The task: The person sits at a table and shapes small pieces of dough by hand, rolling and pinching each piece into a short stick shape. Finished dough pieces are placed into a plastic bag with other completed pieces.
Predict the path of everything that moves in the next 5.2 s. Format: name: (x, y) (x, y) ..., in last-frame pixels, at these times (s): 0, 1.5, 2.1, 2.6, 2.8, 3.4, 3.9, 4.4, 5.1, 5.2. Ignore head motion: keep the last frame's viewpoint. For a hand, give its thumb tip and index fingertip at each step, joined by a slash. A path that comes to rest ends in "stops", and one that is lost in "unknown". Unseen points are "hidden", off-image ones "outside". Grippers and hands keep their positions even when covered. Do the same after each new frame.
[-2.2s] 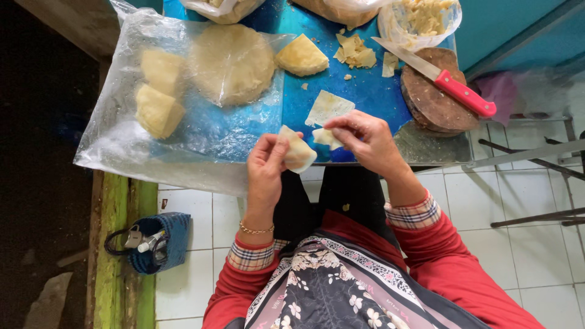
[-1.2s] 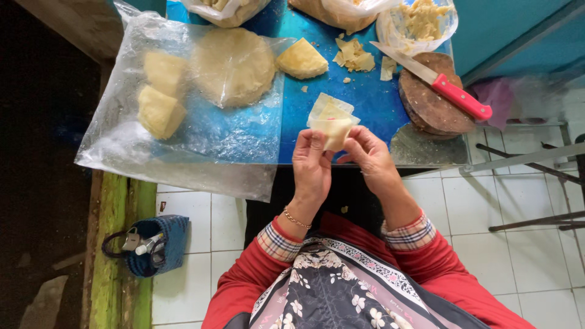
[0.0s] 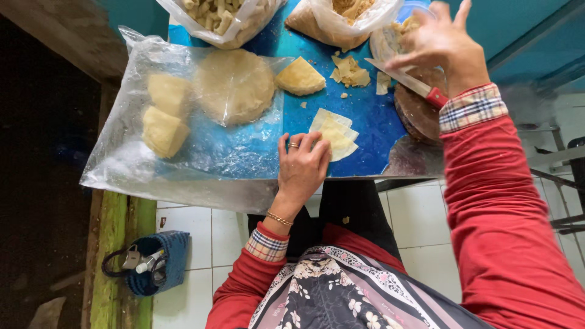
right hand: (390, 70)/(408, 51) (357, 131)/(326, 121) (338, 167)/(327, 134) (345, 165)/(341, 137) (341, 149)/(337, 118) (330, 141)/(322, 111) (333, 136)/(328, 109) (324, 137)/(318, 108) (404, 48)/(402, 46) (389, 60)/(398, 49)

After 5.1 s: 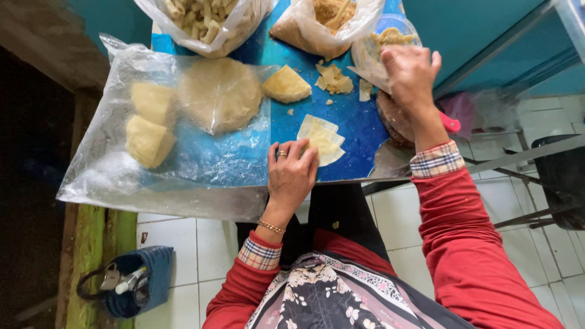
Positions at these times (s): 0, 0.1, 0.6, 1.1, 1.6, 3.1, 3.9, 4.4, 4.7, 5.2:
small cream plastic spoon: (339, 16) (339, 16) (336, 17) (332, 21) (334, 8) (333, 142) (353, 95) hidden hidden hidden
left hand: (316, 156)/(315, 151) (316, 156)/(315, 151) (318, 156)/(315, 150) (310, 155)/(309, 144) (311, 153)/(309, 143) (314, 162)/(321, 148) (301, 165)/(302, 155) (303, 164)/(297, 157) (304, 161)/(299, 159) (312, 162)/(309, 155)
right hand: (384, 57)/(382, 56) (371, 69)/(378, 59) (331, 8)/outside (342, 6)/(339, 6) outside (344, 135)/(343, 132) (376, 85)/(371, 88) (343, 30)/(346, 30) (341, 155)/(346, 150) (337, 157)/(343, 152)

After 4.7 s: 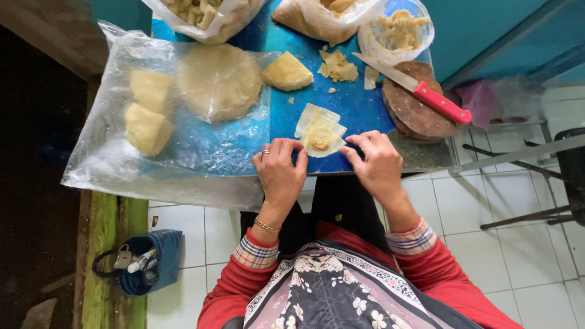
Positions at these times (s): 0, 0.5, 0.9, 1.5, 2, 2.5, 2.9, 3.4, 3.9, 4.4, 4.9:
thin pale dough wrapper: (322, 140) (322, 139) (322, 139) (316, 140) (326, 145) (326, 151) (330, 152) (330, 153) (331, 158) (330, 151) (321, 113)
left hand: (304, 151)/(299, 148) (312, 152)/(308, 145) (316, 152)/(315, 145) (306, 143)/(307, 140) (304, 144)/(305, 140) (323, 158)/(323, 157) (326, 165)/(323, 163) (328, 156)/(323, 157) (326, 163)/(322, 162) (326, 158)/(325, 151) (307, 138)/(309, 141)
right hand: (342, 145)/(348, 140) (338, 147)/(344, 143) (330, 153)/(337, 137) (322, 147)/(321, 142) (331, 156)/(333, 153) (332, 154)/(334, 150) (332, 161)/(334, 157) (332, 163)/(337, 159) (334, 165)/(338, 161) (333, 165)/(334, 150) (321, 121)/(321, 112)

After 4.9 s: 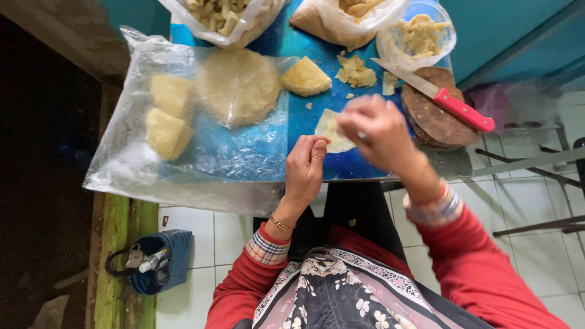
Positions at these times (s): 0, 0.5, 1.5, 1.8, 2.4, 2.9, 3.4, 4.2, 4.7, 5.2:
small cream plastic spoon: hidden hidden (361, 2) outside (350, 128) (352, 130) (348, 131) (350, 130) (355, 129) (348, 137)
left hand: (326, 143)/(327, 146) (319, 146)/(318, 143) (324, 152)/(324, 151) (324, 152)/(324, 150) (326, 146)/(335, 129) (334, 150)/(342, 132) (337, 152)/(343, 138) (340, 151)/(344, 132) (336, 152)/(341, 137) (325, 140)/(339, 132)
right hand: (340, 126)/(341, 118) (321, 56)/(317, 48) outside outside (367, 119)/(371, 118) (363, 126)/(369, 126) (365, 127)/(367, 125) (372, 129)/(366, 122) (374, 129)/(374, 125) (370, 137)/(363, 132)

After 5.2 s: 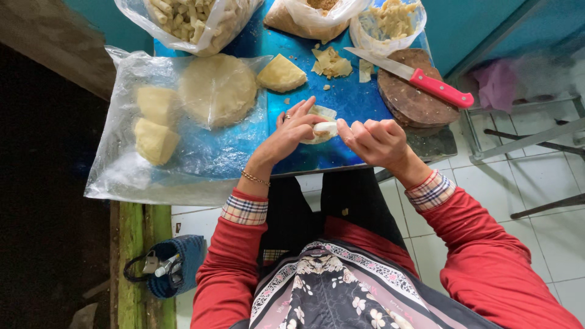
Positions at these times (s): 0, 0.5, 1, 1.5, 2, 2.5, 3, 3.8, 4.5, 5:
thin pale dough wrapper: (320, 130) (320, 130) (320, 130) (320, 129) (321, 128) (317, 128) (318, 130) (320, 128) (325, 127) (330, 147)
small cream plastic spoon: (326, 128) (332, 95) hidden hidden hidden hidden hidden hidden hidden hidden
left hand: (311, 133)/(325, 125) (299, 135)/(303, 123) (307, 144)/(297, 141) (309, 139)/(303, 139) (316, 136)/(314, 135) (305, 138)/(310, 126) (308, 130)/(313, 122) (300, 142)/(304, 131) (302, 143)/(302, 130) (327, 161)/(322, 147)
right hand: (349, 125)/(340, 121) (355, 91)/(354, 87) (330, 25)/(333, 22) (335, 128)/(339, 125) (327, 142)/(327, 125) (319, 140)/(325, 134) (322, 139)/(324, 134) (329, 129)/(333, 127) (336, 135)/(339, 132) (338, 155)/(343, 153)

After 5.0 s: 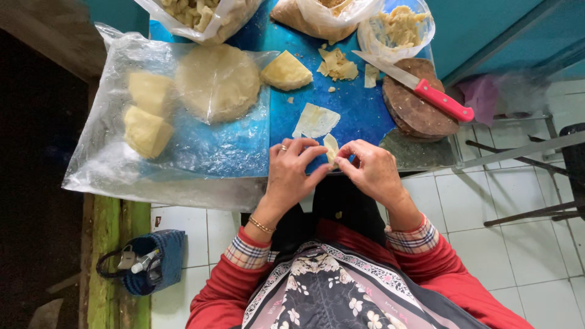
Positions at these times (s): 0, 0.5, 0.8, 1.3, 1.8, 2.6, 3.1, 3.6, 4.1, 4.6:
left hand: (327, 164)/(323, 150) (324, 163)/(321, 160) (318, 165)/(318, 156) (321, 168)/(318, 155) (328, 165)/(325, 162) (328, 156)/(326, 155) (332, 161)/(328, 158) (333, 154)/(329, 153) (330, 152)/(329, 145) (332, 154)/(330, 154)
right hand: (338, 158)/(342, 157) (348, 158)/(353, 150) (348, 156)/(337, 144) (350, 153)/(346, 145) (344, 159)/(348, 154) (333, 154)/(336, 149) (334, 155)/(336, 151) (338, 157)/(341, 153) (338, 150)/(339, 146) (397, 66)/(401, 50)

